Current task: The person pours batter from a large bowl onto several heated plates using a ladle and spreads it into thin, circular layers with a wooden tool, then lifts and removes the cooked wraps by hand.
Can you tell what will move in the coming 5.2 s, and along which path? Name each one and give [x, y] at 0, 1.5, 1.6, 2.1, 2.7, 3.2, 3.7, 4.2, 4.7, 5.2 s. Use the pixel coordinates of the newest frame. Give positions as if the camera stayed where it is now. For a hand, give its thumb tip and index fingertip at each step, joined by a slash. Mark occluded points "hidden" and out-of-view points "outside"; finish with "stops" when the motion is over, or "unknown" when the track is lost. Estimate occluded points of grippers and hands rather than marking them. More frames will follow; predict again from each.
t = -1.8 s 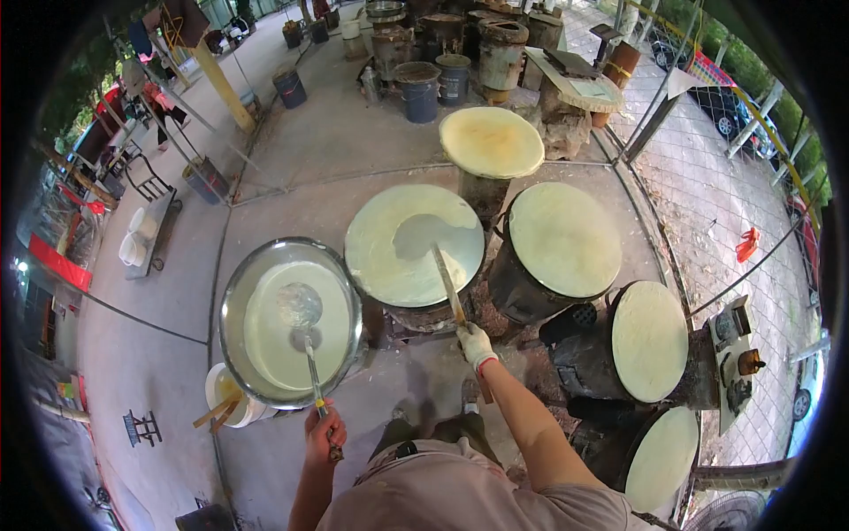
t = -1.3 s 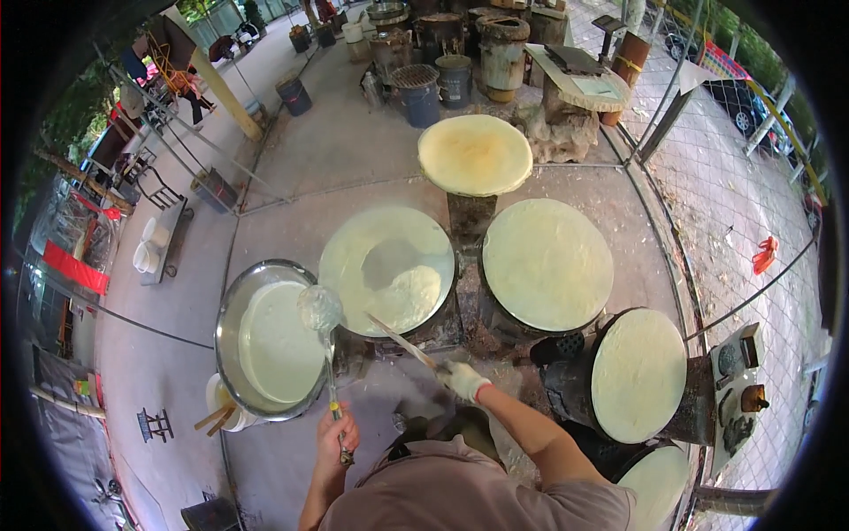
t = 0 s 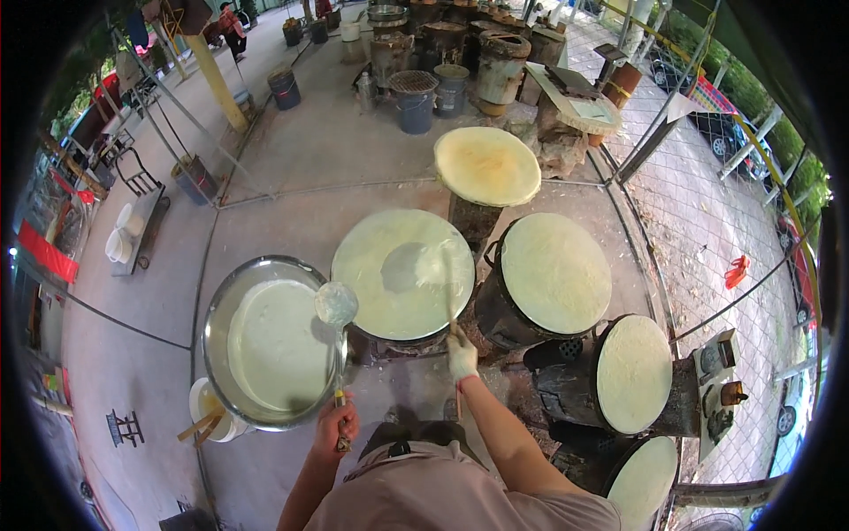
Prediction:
long-handled metal ladle: [338, 348] [372, 369] [368, 359] [370, 329] [404, 280] [433, 256] [396, 252] [455, 365] [545, 507] outside
long wooden spreader: [454, 325] [450, 285] [440, 292] [424, 341] [464, 319] [462, 297] [455, 296] [520, 416] outside outside
left hand: [346, 407]/[350, 396] [383, 411]/[388, 411] [383, 399]/[387, 407] [385, 368]/[385, 371] [408, 329]/[406, 331] [439, 291]/[436, 292] [394, 290]/[398, 291] [416, 397]/[423, 398] [513, 511]/[513, 515] outside
right hand: [452, 335]/[453, 328] [450, 289]/[445, 284] [449, 299]/[446, 294] [437, 362]/[435, 357] [468, 340]/[468, 331] [467, 311]/[469, 303] [456, 309]/[463, 302] [508, 428]/[516, 418] outside outside

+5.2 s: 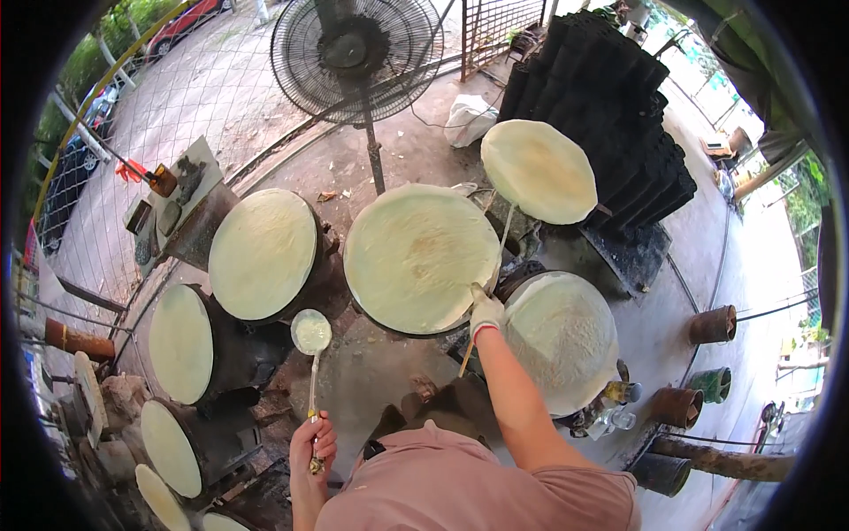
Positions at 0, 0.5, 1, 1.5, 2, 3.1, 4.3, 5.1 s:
long-handled metal ladle: [314, 373] [298, 378] [320, 381] [355, 379] [325, 386] [316, 342] [205, 435] [181, 431]
long wooden spreader: [494, 276] [495, 247] [567, 328] [613, 370] [624, 346] [529, 192] [238, 455] [210, 441]
thin round cooked wrap: [422, 258] [421, 250] [495, 307] [553, 343] [560, 341] [544, 168] stops
left hand: [316, 421]/[323, 414] [303, 420]/[308, 415] [311, 415]/[320, 412] [338, 417]/[346, 415] [317, 420]/[325, 418] [323, 381]/[329, 375] [226, 453]/[232, 453] [200, 449]/[201, 443]
right hand: [478, 284]/[478, 293] [472, 252]/[475, 250] [542, 331]/[543, 333] [600, 376]/[605, 382] [604, 357]/[606, 355] [543, 194]/[540, 194] [217, 334]/[216, 329] [162, 217]/[169, 211]

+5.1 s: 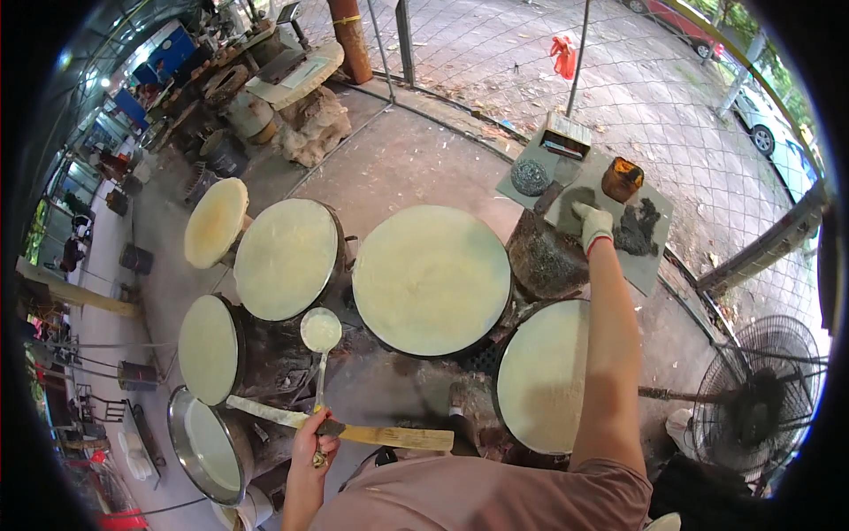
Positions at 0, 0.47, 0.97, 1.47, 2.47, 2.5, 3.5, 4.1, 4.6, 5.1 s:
long-handled metal ladle: [321, 368] [345, 393] [386, 441] [429, 470] [361, 461] [358, 460] outside outside outside [289, 477]
long wooden spreader: [338, 429] [339, 444] [364, 482] [400, 508] [328, 487] [326, 486] outside outside outside [278, 499]
dark greasy wiping pad: [576, 208] [487, 444] [529, 504] [635, 484] [516, 503] [513, 508] outside outside outside [409, 512]
left hand: [317, 412]/[326, 413] [334, 425]/[337, 431] [363, 464]/[366, 468] [397, 491]/[402, 496] [329, 471]/[333, 477] [326, 470]/[330, 476] outside outside outside [270, 485]/[275, 488]
right hand: [577, 204]/[583, 206] [514, 443]/[500, 431] [520, 512]/[530, 499] [621, 486]/[635, 482] [510, 514]/[527, 510] [510, 520]/[526, 515] outside outside outside [404, 521]/[414, 514]

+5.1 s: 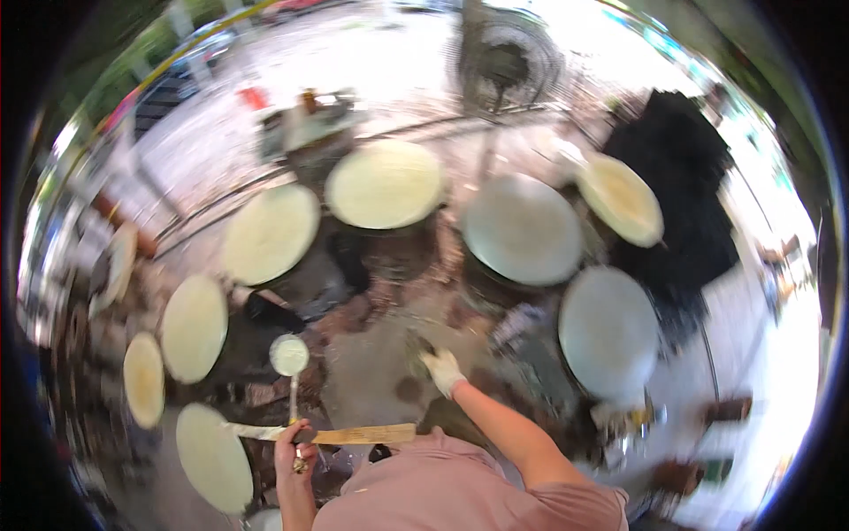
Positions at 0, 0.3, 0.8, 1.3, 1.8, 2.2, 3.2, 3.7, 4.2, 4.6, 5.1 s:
long-handled metal ladle: [293, 390] [259, 415] [236, 401] [251, 466] outside outside outside [265, 528] [272, 530] stops
long wooden spreader: [318, 435] [294, 443] [270, 419] [294, 480] outside outside outside outside outside outside [302, 513]
dark greasy wiping pad: [421, 352] [358, 316] [300, 134] [300, 134] [300, 134] [300, 134] [300, 134] [300, 134] [300, 134] [300, 134] hidden
left hand: [295, 424]/[302, 422] [273, 441]/[276, 439] [253, 417]/[259, 416] [275, 486]/[278, 481] outside outside outside outside outside outside [294, 526]/[298, 524]
right hand: [421, 354]/[426, 350] [360, 305]/[362, 308] [313, 154]/[309, 164] [310, 368]/[311, 375] [310, 415]/[312, 418] [315, 411]/[316, 414] [324, 409]/[327, 416] [330, 398]/[332, 402] [332, 393]/[334, 398] [317, 398]/[321, 401] [263, 489]/[271, 494]

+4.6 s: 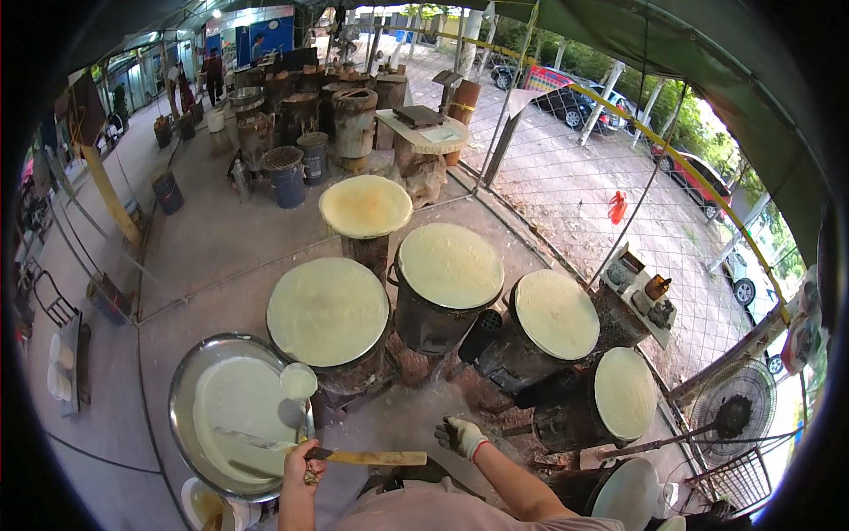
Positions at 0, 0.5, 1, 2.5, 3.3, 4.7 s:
long-handled metal ladle: [301, 413] [297, 407] [258, 431] [169, 356] outside outside
long wooden spreader: [325, 454] [343, 442] [293, 418] [233, 362] outside outside
left hand: [311, 441]/[315, 445] [319, 432]/[325, 437] [281, 458]/[286, 461] [182, 397]/[179, 398] outside outside
right hand: [449, 418]/[443, 419] [367, 407]/[354, 408] [308, 428]/[302, 424] [239, 375]/[241, 365] outside outside

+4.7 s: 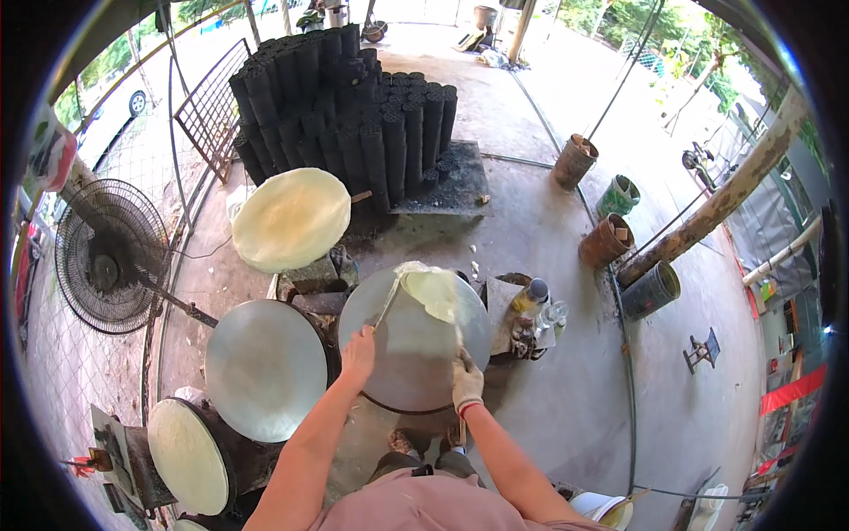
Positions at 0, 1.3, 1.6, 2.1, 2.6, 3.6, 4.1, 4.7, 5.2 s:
long-handled metal ladle: [390, 300] [332, 366] [316, 352] [316, 393] [379, 406] [405, 426] [285, 478] [283, 508] [344, 502]
long wooden spreader: [462, 356] [441, 350] [419, 345] [450, 320] [455, 313] [474, 369] [404, 421] [414, 425] [459, 403]
left hand: [368, 341]/[366, 335] [320, 438]/[314, 418] [344, 427]/[345, 420] [363, 436]/[359, 435] [414, 469]/[405, 467] [416, 492]/[408, 485] outside/[332, 528] outside outside
right hand: [456, 358]/[459, 348] [448, 357]/[443, 353] [432, 356]/[427, 357] [448, 328]/[444, 327] [456, 313]/[450, 313] [487, 381]/[480, 378] [400, 428]/[397, 429] [412, 433]/[416, 434] [459, 413]/[460, 415]

